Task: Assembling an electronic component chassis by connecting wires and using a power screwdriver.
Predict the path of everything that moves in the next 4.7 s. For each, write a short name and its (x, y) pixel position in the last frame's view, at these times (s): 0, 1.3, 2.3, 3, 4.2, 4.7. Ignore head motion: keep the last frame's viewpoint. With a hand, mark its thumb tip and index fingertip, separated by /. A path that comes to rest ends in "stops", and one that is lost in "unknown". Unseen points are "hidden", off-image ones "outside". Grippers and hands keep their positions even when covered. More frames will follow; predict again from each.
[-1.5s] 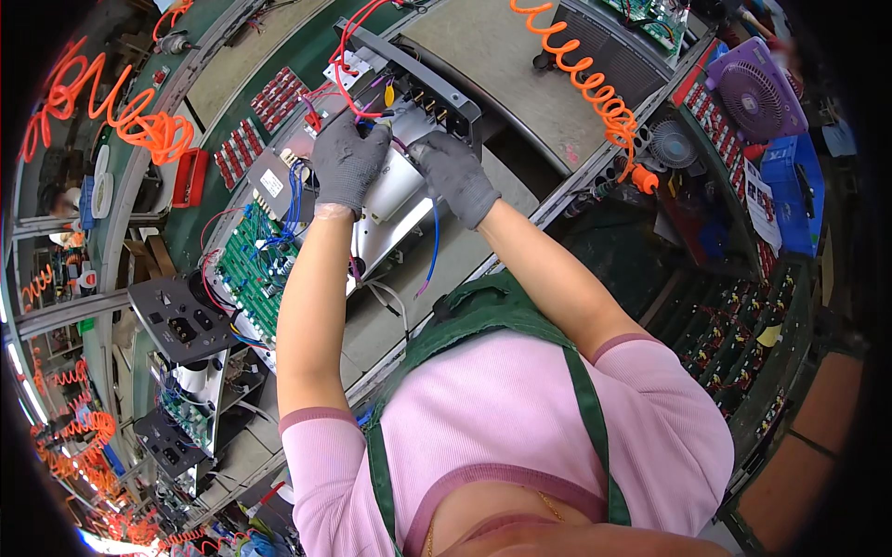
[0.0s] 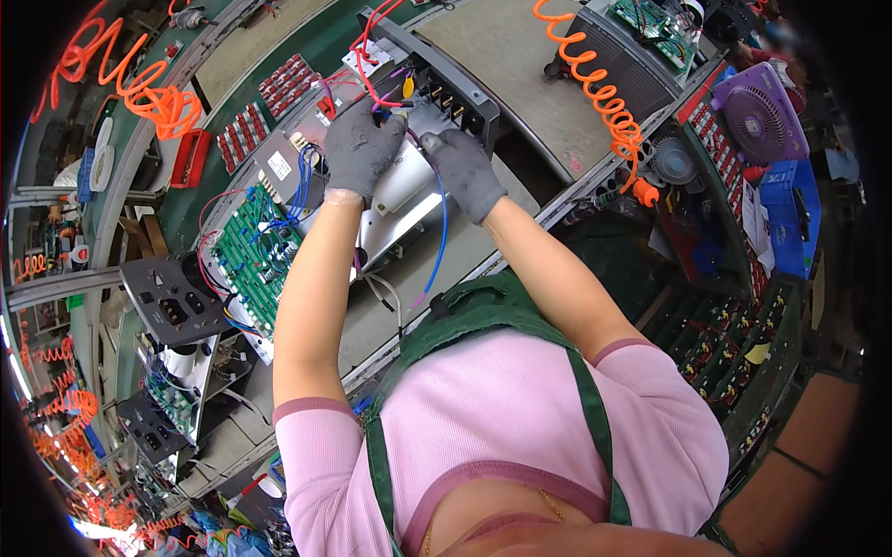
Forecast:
blue wire with ring terminals: (445, 230) (424, 237) (438, 235) (451, 225) (449, 184) (449, 184)
long red wire with ring terminals: (358, 256) (358, 256) (358, 256) (358, 256) (369, 250) (331, 170)
left hand: (402, 118)/(382, 108) (389, 115)/(370, 111) (400, 115)/(376, 116) (407, 121)/(382, 101) (330, 174)/(321, 172) (352, 171)/(341, 150)
right hand: (428, 136)/(428, 145) (409, 138)/(411, 143) (410, 144)/(412, 135) (428, 146)/(440, 138) (324, 165)/(310, 168) (293, 137)/(278, 136)

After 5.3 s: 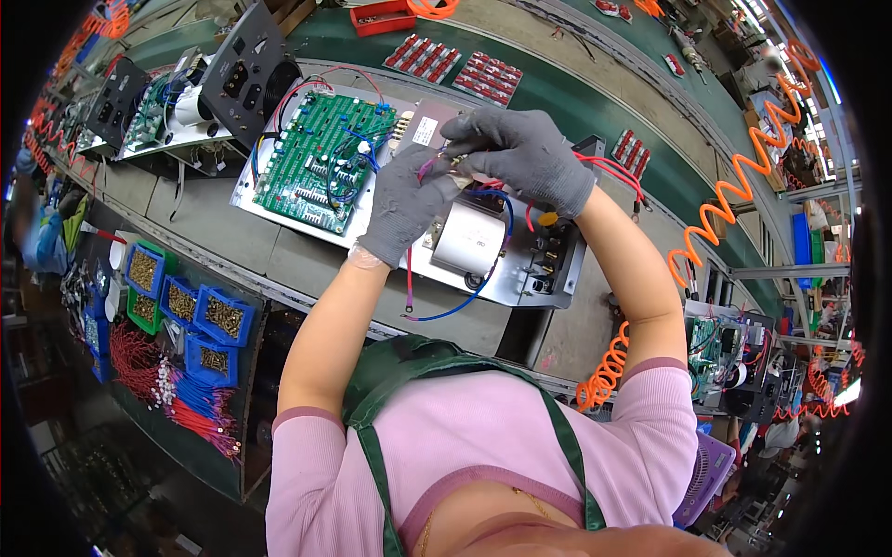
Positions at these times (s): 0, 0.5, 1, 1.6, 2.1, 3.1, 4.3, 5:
long red wire with ring terminals: (410, 262) (407, 262) (404, 262) (398, 276) (414, 211) hidden (410, 308) (409, 305)
left hand: (460, 183)/(453, 161) (453, 178)/(449, 160) (434, 186)/(430, 161) (421, 187)/(424, 173) (411, 217)/(411, 204) (424, 242)/(424, 234) (424, 238)/(426, 214) (428, 226)/(432, 218)
right hand: (467, 171)/(454, 139) (455, 170)/(442, 152) (447, 171)/(434, 157) (443, 187)/(418, 173) (446, 183)/(416, 174) (449, 205)/(445, 211) (446, 210)/(446, 206) (443, 203)/(432, 200)

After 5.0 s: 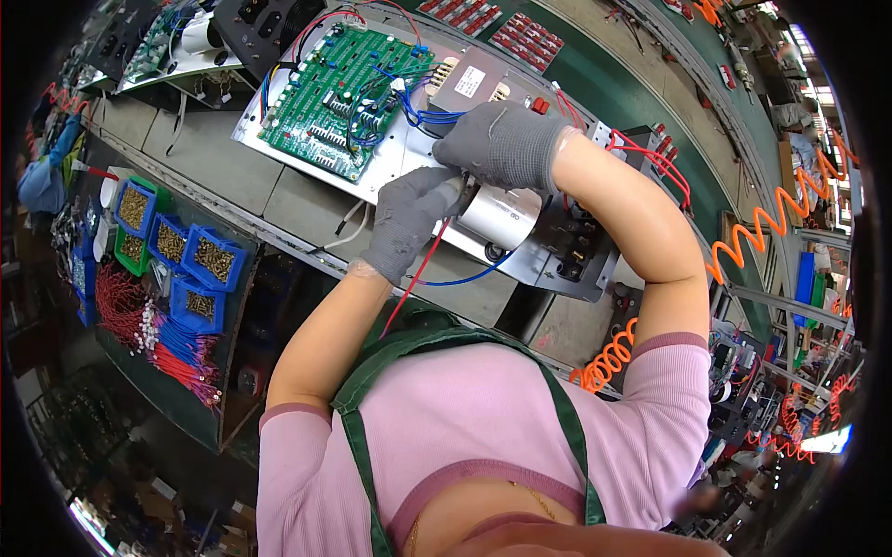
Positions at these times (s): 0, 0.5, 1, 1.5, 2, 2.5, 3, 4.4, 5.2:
short red wire with ring terminal: hidden (489, 152) (478, 160) (472, 169) (473, 173) (474, 173) (476, 176) hidden hidden
left hand: (453, 185)/(456, 176) (449, 190)/(449, 155) (448, 188)/(449, 156) (452, 187)/(449, 155) (450, 194)/(444, 152) (447, 192)/(445, 157) (450, 195)/(449, 166) (451, 187)/(454, 160) (449, 186)/(449, 166)
right hand: (474, 163)/(462, 157) (484, 125)/(476, 110) (498, 149)/(483, 137) (501, 152)/(477, 159) (500, 154)/(476, 158) (498, 155)/(477, 158) (490, 161)/(478, 162) stops

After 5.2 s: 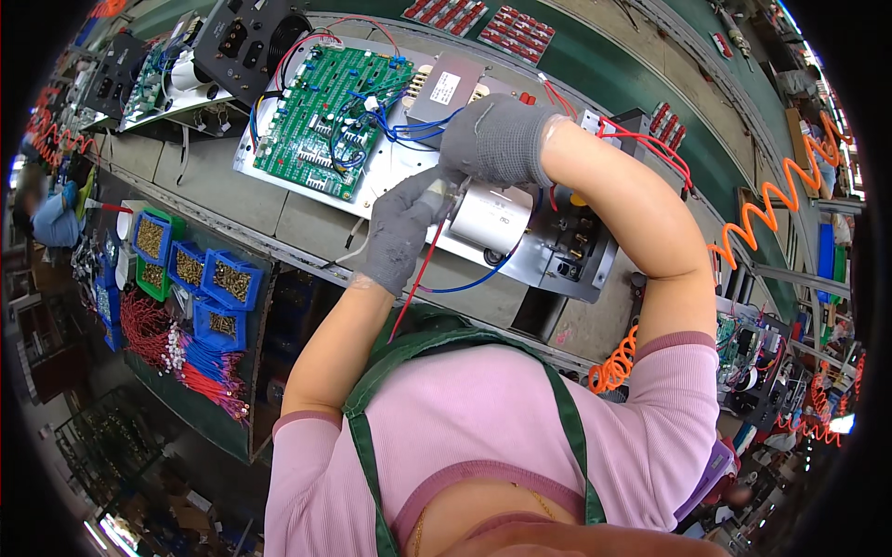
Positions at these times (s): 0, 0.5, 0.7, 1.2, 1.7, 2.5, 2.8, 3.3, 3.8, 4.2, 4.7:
long red wire with ring terminals: (421, 270) (419, 274) (423, 268) (422, 258) (442, 239) (434, 267) stops
black pneumatic screwdriver: hidden hidden outside outside outside (483, 185) hidden hidden hidden hidden hidden
left hand: (440, 195)/(441, 174) (440, 196)/(441, 184) (440, 197)/(445, 179) (447, 202)/(443, 172) (438, 212)/(452, 189) (374, 48)/outside (447, 98)/(459, 58) (618, 291)/(627, 259) (641, 343)/(649, 315) (642, 352)/(650, 323) (639, 356)/(647, 325)
right hand: (480, 168)/(471, 165) (472, 170)/(467, 169) (476, 172)/(470, 171) (346, 28)/(323, 30) outside (454, 105)/(424, 62) (636, 314)/(669, 320) (641, 418)/(647, 418) (567, 493)/(568, 499) (584, 473)/(585, 477) (597, 458)/(599, 459)

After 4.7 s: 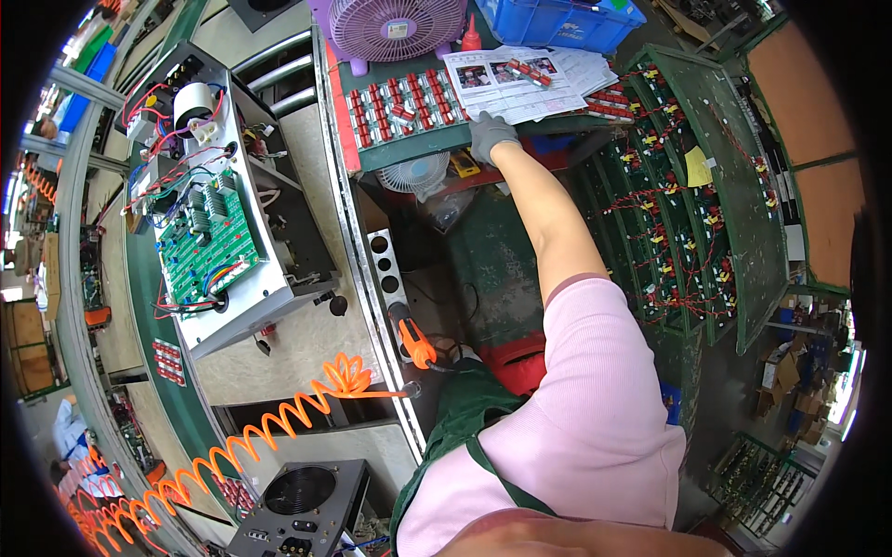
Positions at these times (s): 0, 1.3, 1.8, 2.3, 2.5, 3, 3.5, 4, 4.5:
printed paper sheet: (513, 86) (522, 104) (522, 104) hidden hidden hidden hidden hidden hidden
left hand: (296, 487)/(275, 478) outside outside outside outside outside/(356, 554) stops
right hand: (478, 144)/(479, 131) outside outside outside outside outside outside stops

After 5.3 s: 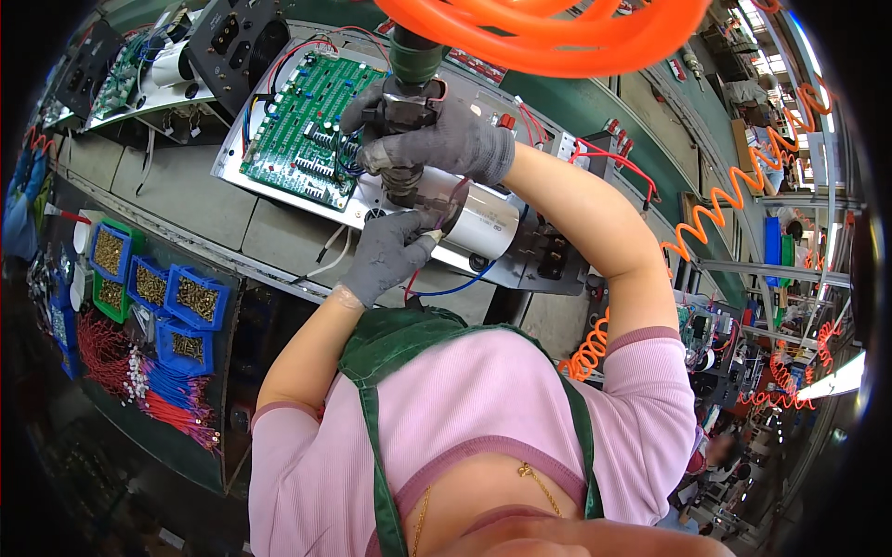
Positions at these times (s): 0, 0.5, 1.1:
long red wire with ring terminals: (413, 278) (413, 278) (432, 261)
black pneumatic screwdriver: (404, 132) (400, 135) (430, 92)
left hand: (433, 238)/(436, 223) (431, 237)/(431, 221) (390, 178)/(366, 110)
right hand: (370, 160)/(349, 127) (370, 160)/(350, 129) (414, 98)/(387, 58)

